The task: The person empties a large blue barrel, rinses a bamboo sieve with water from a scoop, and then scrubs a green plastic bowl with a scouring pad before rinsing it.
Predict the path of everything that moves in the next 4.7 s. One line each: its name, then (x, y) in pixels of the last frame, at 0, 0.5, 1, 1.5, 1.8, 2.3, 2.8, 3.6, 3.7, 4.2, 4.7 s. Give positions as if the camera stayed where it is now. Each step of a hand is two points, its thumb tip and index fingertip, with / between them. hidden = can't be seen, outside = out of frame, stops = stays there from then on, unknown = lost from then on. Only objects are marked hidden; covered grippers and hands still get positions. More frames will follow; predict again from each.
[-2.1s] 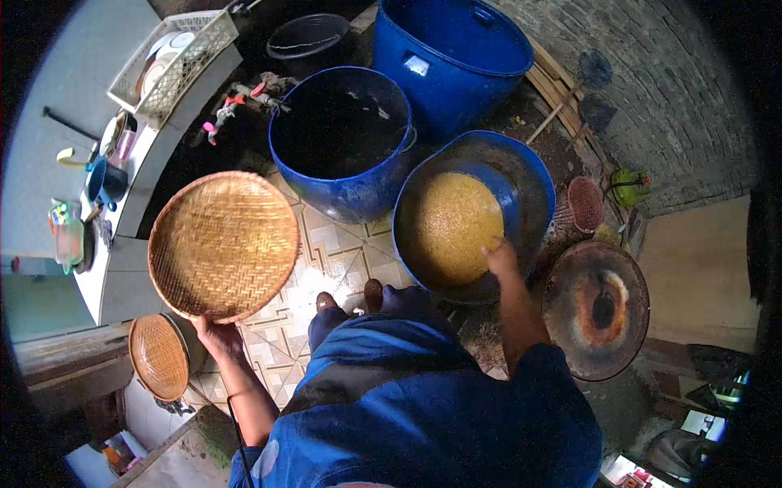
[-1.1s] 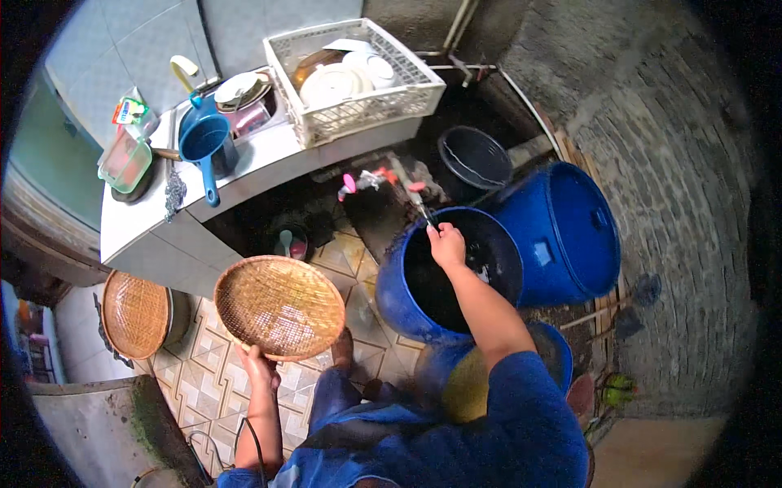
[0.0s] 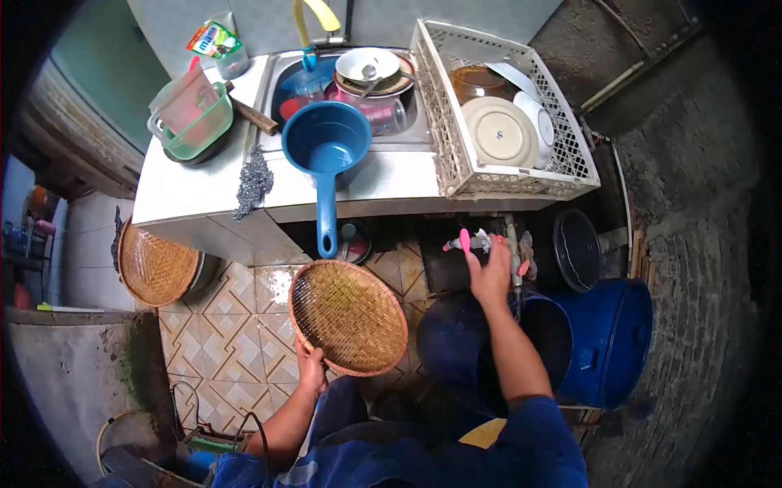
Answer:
small woven bamboo sieve: (348, 317) (341, 324) (340, 333) (352, 341) (339, 367) (337, 341) (324, 339) (272, 342) (266, 329) (290, 339) (286, 345)
blue plastic water scoop: (326, 149) (321, 146) (469, 306) (510, 354) (494, 352) (503, 350) (458, 386) (289, 341) (282, 339) (349, 330) (361, 339)
left hand: (320, 352)/(305, 329) (313, 356)/(296, 334) (311, 353)/(300, 339) (315, 362)/(314, 350) (303, 392)/(308, 377) (309, 367)/(306, 353) (308, 363)/(297, 351) (284, 345)/(277, 345) (279, 337)/(265, 334) (298, 358)/(302, 340) (270, 356)/(254, 334)
right hand: (473, 255)/(492, 236) (327, 185)/(313, 198) (458, 375)/(457, 357) (493, 368)/(493, 366) (467, 364)/(467, 363) (506, 376)/(503, 373) (482, 426)/(480, 412) (324, 373)/(317, 363) (319, 371)/(312, 360) (372, 367)/(370, 355) (382, 377)/(381, 365)

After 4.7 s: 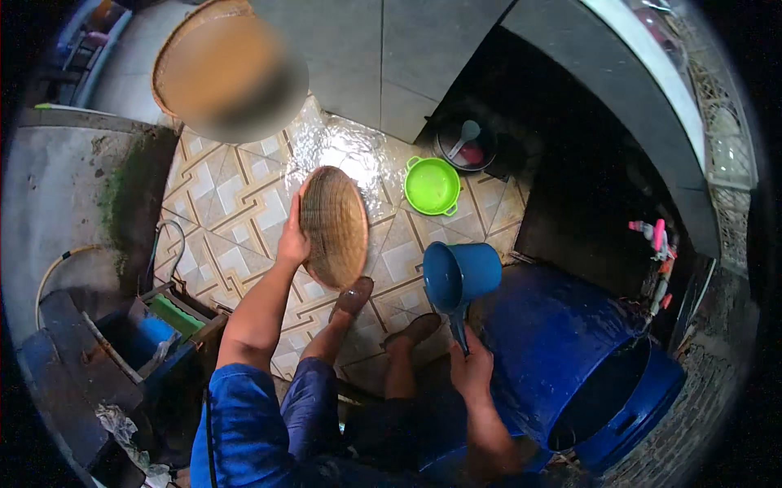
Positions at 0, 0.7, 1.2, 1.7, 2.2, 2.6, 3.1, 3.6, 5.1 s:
small woven bamboo sieve: (334, 227) (384, 220) (350, 219) (323, 235) (344, 254) (372, 233) (363, 194) (389, 166) (301, 140)
blue plastic water scoop: (461, 276) (542, 313) (610, 395) (549, 358) (589, 387) (562, 386) (503, 258) (569, 230) (503, 383)
left hand: (304, 232)/(296, 192) (318, 286)/(301, 251) (314, 295)/(297, 267) (342, 336)/(323, 311) (386, 326)/(379, 306) (416, 300)/(412, 286) (387, 237)/(388, 226) (383, 188)/(352, 179) (202, 171)/(193, 184)
right hand: (456, 342)/(462, 324) (498, 412)/(516, 390) (567, 422)/(574, 414) (527, 363)/(527, 362) (570, 427)/(571, 416) (554, 449)/(560, 433) (486, 377)/(499, 352) (515, 370)/(537, 344) (490, 414)/(503, 407)

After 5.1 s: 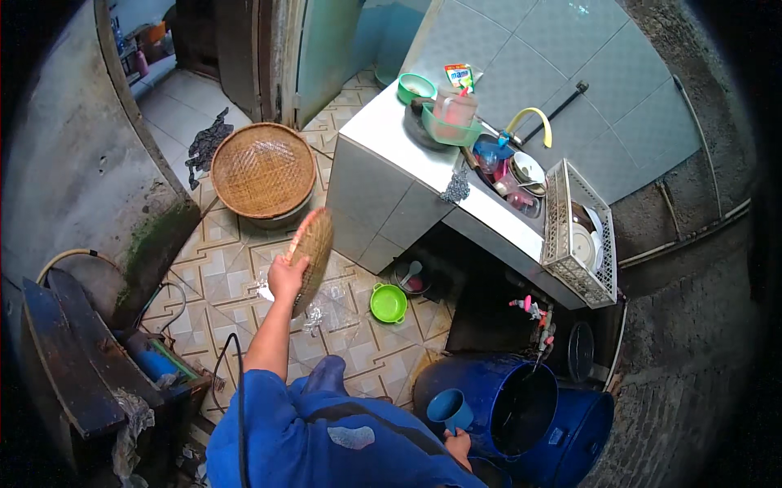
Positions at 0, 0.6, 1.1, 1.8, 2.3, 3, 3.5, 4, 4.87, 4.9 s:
small woven bamboo sieve: (308, 259) (264, 181) stops
blue plastic water scoop: (450, 410) (440, 404) (507, 388) (485, 418) (480, 393) (514, 377) (416, 331) (393, 354) (394, 360) (394, 360)
green two-handled plastic bowl: (389, 304) (389, 304) (389, 304) (389, 304) (389, 304) (389, 304) (389, 304) (382, 306) (374, 282) (376, 279)
left hand: (305, 257)/(289, 262) (328, 260)/(318, 229) (357, 313)/(350, 298) (346, 315)/(336, 301) (370, 336)/(359, 324) (378, 320)/(372, 322) (385, 321)/(378, 319) (369, 316)/(368, 315) (351, 300)/(366, 280) (351, 297)/(366, 277)
right hand: (446, 431)/(454, 429) (440, 429)/(446, 425) (484, 428)/(491, 424) (471, 419)/(472, 419) (480, 410)/(477, 410) (508, 417)/(507, 412) (416, 363)/(416, 359) (395, 378)/(392, 379) (414, 342)/(426, 332) (420, 334)/(432, 323)

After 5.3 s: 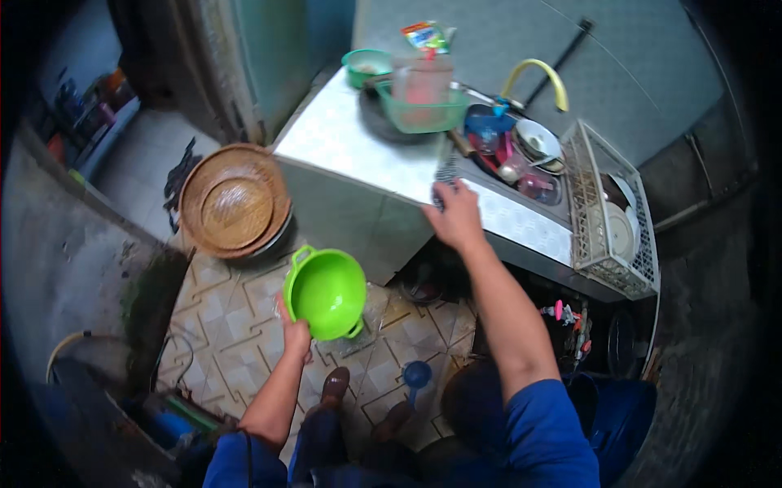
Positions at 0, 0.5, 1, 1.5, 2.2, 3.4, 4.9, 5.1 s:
green two-handled plastic bowl: (325, 293) (363, 308) (439, 353) (469, 373) (497, 363) (512, 392) (504, 393) (491, 388)
steel wool scouring pad: (445, 185) (340, 317) (395, 330) (458, 374) (445, 367) (469, 382) (503, 353) (443, 400)
left hand: (306, 313)/(285, 296) (323, 321)/(309, 291) (396, 364)/(380, 325) (430, 376)/(414, 328) (447, 373)/(449, 342) (468, 409)/(452, 360) (462, 403)/(451, 365) (448, 397)/(442, 361)
right hand: (432, 209)/(441, 184) (345, 340)/(344, 318) (394, 351)/(393, 338) (455, 372)/(448, 359) (462, 356)/(461, 341) (461, 390)/(451, 374) (480, 372)/(485, 361) (444, 403)/(443, 390)

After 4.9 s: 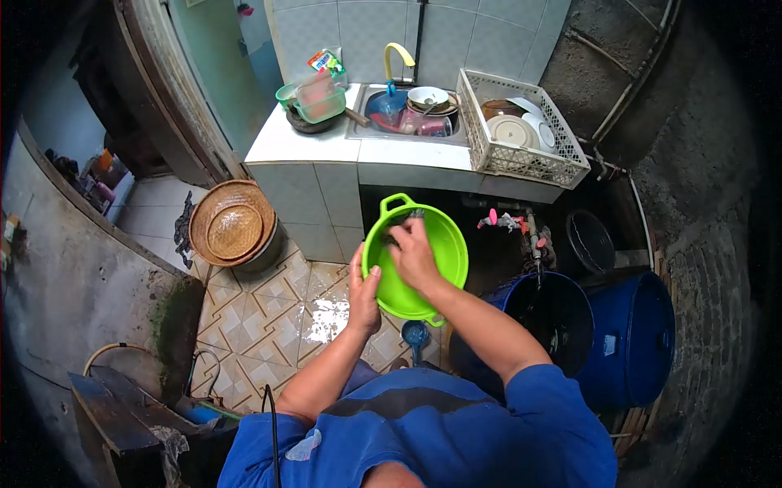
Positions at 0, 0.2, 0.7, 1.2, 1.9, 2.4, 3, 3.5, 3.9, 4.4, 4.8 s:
green two-handled plastic bowl: (414, 260) (403, 258) (406, 258) (397, 256) (394, 262) (412, 265) (413, 258) (406, 254) (419, 257) (411, 258) (406, 250)
steel wool scouring pad: (401, 227) (366, 274) (385, 249) (369, 286) (384, 293) (385, 216) (399, 212) (428, 211) (400, 230) (391, 282) (401, 271)
left hand: (373, 266)/(364, 245) (361, 263)/(358, 245) (366, 268)/(355, 244) (335, 264)/(361, 245) (358, 268)/(343, 235) (372, 272)/(369, 248) (376, 269)/(368, 241) (372, 262)/(361, 229) (382, 265)/(373, 236) (378, 260)/(366, 231) (377, 258)/(366, 229)
right hand: (392, 249)/(390, 238) (372, 281)/(366, 268) (387, 260)/(381, 251) (364, 284)/(361, 274) (397, 305)/(389, 296) (393, 240)/(383, 229) (402, 237)/(398, 233) (431, 238)/(431, 236) (403, 238)/(401, 227) (394, 281)/(389, 276) (401, 275)/(398, 268)

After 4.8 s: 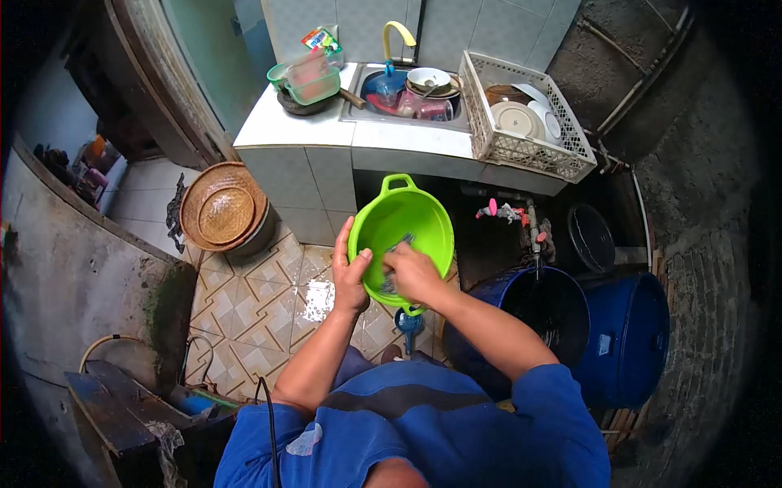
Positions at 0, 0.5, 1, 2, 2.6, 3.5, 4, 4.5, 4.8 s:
green two-handled plastic bowl: (401, 245) (408, 259) (393, 255) (385, 261) (415, 253) (400, 236) (406, 265) (384, 234) (388, 244)
steel wool scouring pad: (395, 265) (385, 244) (411, 219) hidden (426, 231) (447, 217) (387, 223) (430, 255) (376, 232)
left hand: (369, 254)/(358, 221) (373, 262)/(361, 230) (358, 258)/(352, 233) (337, 244)/(341, 236) (395, 255)/(389, 260) (357, 239)/(380, 236) (367, 255)/(379, 255) (344, 233)/(372, 222) (356, 240)/(384, 234)
right hand: (395, 268)/(391, 262) (389, 245)/(388, 234) (414, 249)/(411, 244) (415, 300)/(401, 295) (417, 268)/(424, 248) (422, 253)/(438, 221) (399, 247)/(395, 235) (428, 256)/(433, 240) (386, 270)/(376, 247)

